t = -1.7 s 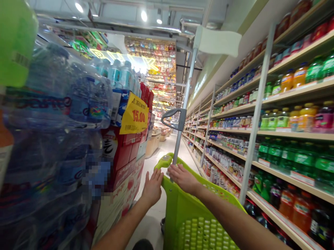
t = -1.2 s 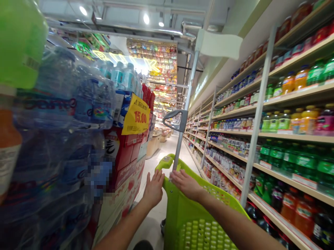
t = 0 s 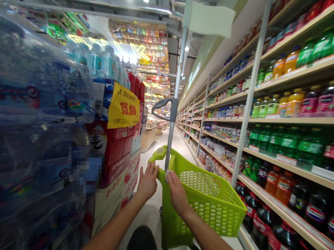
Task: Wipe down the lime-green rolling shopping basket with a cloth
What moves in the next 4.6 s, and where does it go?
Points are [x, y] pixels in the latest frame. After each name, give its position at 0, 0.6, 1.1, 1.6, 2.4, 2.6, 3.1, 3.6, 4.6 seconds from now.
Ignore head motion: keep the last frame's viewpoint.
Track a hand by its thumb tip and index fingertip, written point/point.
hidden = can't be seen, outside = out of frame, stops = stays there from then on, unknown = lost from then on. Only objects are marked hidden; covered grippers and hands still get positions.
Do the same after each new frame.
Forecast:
lime-green rolling shopping basket: [194, 198] [194, 197] [193, 196] [192, 195] [186, 188] [179, 187] [173, 187] [177, 190] [179, 189]
small white cloth: [169, 174] [182, 178] [182, 180] [176, 176] [184, 180] [183, 171] [194, 173] [203, 171] [191, 176]
left hand: [153, 181]/[158, 166] [164, 182]/[167, 169] [163, 181]/[166, 170] [163, 176]/[162, 172] [176, 179]/[176, 176] [175, 181]/[173, 173] [182, 185]/[184, 170] [180, 183]/[182, 167] [192, 165]/[191, 161]
right hand: [173, 185]/[166, 174] [189, 190]/[181, 179] [187, 193]/[180, 180] [182, 189]/[176, 175] [186, 185]/[182, 172] [188, 184]/[182, 171] [198, 174]/[192, 169] [205, 177]/[198, 170] [194, 169]/[196, 157]

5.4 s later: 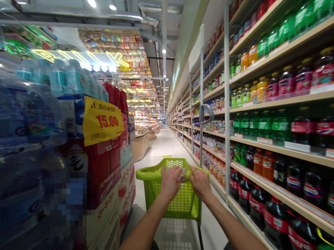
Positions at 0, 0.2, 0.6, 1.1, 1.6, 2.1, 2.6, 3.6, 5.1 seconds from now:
small white cloth: [182, 175] [153, 173] [155, 172] [145, 173] [177, 172] [180, 174] [184, 175] [189, 176] [172, 177]
left hand: [180, 177]/[182, 170] [153, 172]/[153, 166] [154, 172]/[156, 166] [147, 172]/[148, 167] [173, 173]/[174, 167] [178, 174]/[179, 167] [180, 175]/[183, 170] [192, 180]/[190, 173] [175, 186]/[172, 168]
right hand: [191, 174]/[189, 166] [192, 174]/[189, 167] [194, 174]/[190, 168] [196, 175]/[192, 168] [198, 175]/[193, 169] [195, 176]/[191, 169] [194, 178]/[189, 169] [197, 177]/[192, 169] [174, 179]/[171, 168]

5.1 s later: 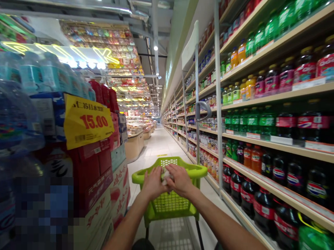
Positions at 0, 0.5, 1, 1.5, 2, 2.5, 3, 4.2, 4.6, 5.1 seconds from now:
small white cloth: [166, 176] [198, 168] [195, 168] [198, 170] [176, 176] [168, 178] [176, 175] [182, 173] [173, 175] [174, 174]
left hand: [169, 185]/[166, 168] [168, 180]/[165, 170] [163, 178]/[162, 170] [162, 178]/[161, 170] [165, 178]/[163, 170] [165, 179]/[164, 170] [166, 180]/[165, 170] [168, 183]/[167, 170] [167, 184]/[165, 170] [163, 181]/[159, 174]
right hand: [168, 178]/[164, 167] [198, 167]/[194, 163] [196, 165]/[193, 163] [198, 169]/[194, 165] [181, 181]/[174, 175] [174, 181]/[169, 176] [179, 178]/[174, 172] [185, 175]/[180, 170] [178, 178]/[172, 172] [179, 177]/[174, 170]

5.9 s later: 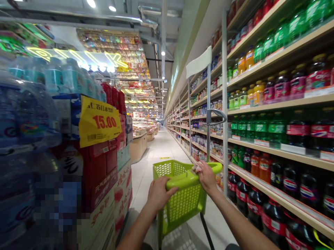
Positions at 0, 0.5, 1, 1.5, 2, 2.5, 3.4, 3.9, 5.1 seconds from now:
lime-green rolling shopping basket: [182, 193] [177, 193] [176, 198] [173, 196] [173, 198] [176, 198] [177, 199] [176, 198] [184, 198]
small white cloth: [196, 168] [198, 169] [202, 177] [185, 188] [191, 185] [193, 183] [214, 182] [216, 186] [212, 189]
left hand: [176, 187]/[172, 180] [188, 192]/[183, 183] [199, 193]/[193, 182] [186, 194]/[184, 184] [187, 201]/[184, 183] [188, 210]/[186, 186] [186, 209]/[185, 187] [185, 209]/[184, 187] [201, 210]/[194, 183]
right hand: [196, 169]/[193, 165] [201, 171]/[198, 165] [204, 179]/[199, 174] [188, 186]/[183, 182] [193, 184]/[190, 180] [196, 188]/[191, 184] [217, 194]/[210, 187] [220, 200]/[212, 193] [215, 202]/[208, 196]

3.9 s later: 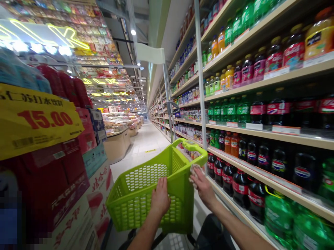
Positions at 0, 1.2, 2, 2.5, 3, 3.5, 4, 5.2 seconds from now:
lime-green rolling shopping basket: [158, 190] [166, 188] [159, 190] [160, 189] [158, 190] [157, 191] [160, 193] [164, 192]
small white cloth: [194, 171] [191, 174] [201, 158] [197, 167] [196, 156] [202, 158] [202, 159] [190, 170]
left hand: [166, 198]/[165, 177] [181, 195]/[175, 172] [178, 196]/[173, 173] [175, 197]/[173, 174] [174, 197]/[172, 174] [174, 198]/[172, 175] [176, 197]/[172, 175] [169, 200]/[165, 177]
right hand: [198, 183]/[191, 178] [194, 185]/[188, 182] [201, 169]/[195, 162] [199, 178]/[192, 172] [199, 168]/[193, 162] [200, 160]/[194, 156] [201, 160]/[195, 156] [194, 179]/[188, 176]

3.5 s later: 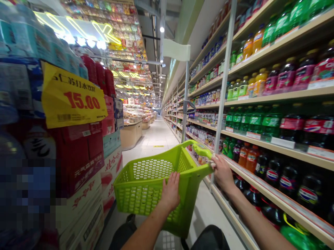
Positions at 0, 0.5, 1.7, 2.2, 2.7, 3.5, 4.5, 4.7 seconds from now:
lime-green rolling shopping basket: [161, 185] [164, 188] [167, 188] [167, 189] [166, 189] [168, 188] [174, 187] [175, 185]
small white cloth: [212, 164] [212, 166] [197, 174] [195, 184] [194, 173] [180, 183] [172, 179] [169, 198]
left hand: [177, 197]/[178, 174] [179, 197]/[178, 174] [171, 198]/[170, 175] [170, 198]/[170, 175] [169, 198]/[170, 175] [156, 200]/[158, 178] [158, 202]/[159, 181] [153, 203]/[155, 181]
right hand: [210, 166]/[205, 160] [211, 166]/[205, 161] [201, 183]/[194, 179] [200, 195]/[193, 191] [194, 183]/[188, 180] [183, 198]/[177, 195] [173, 194]/[167, 192] [170, 207]/[165, 207]

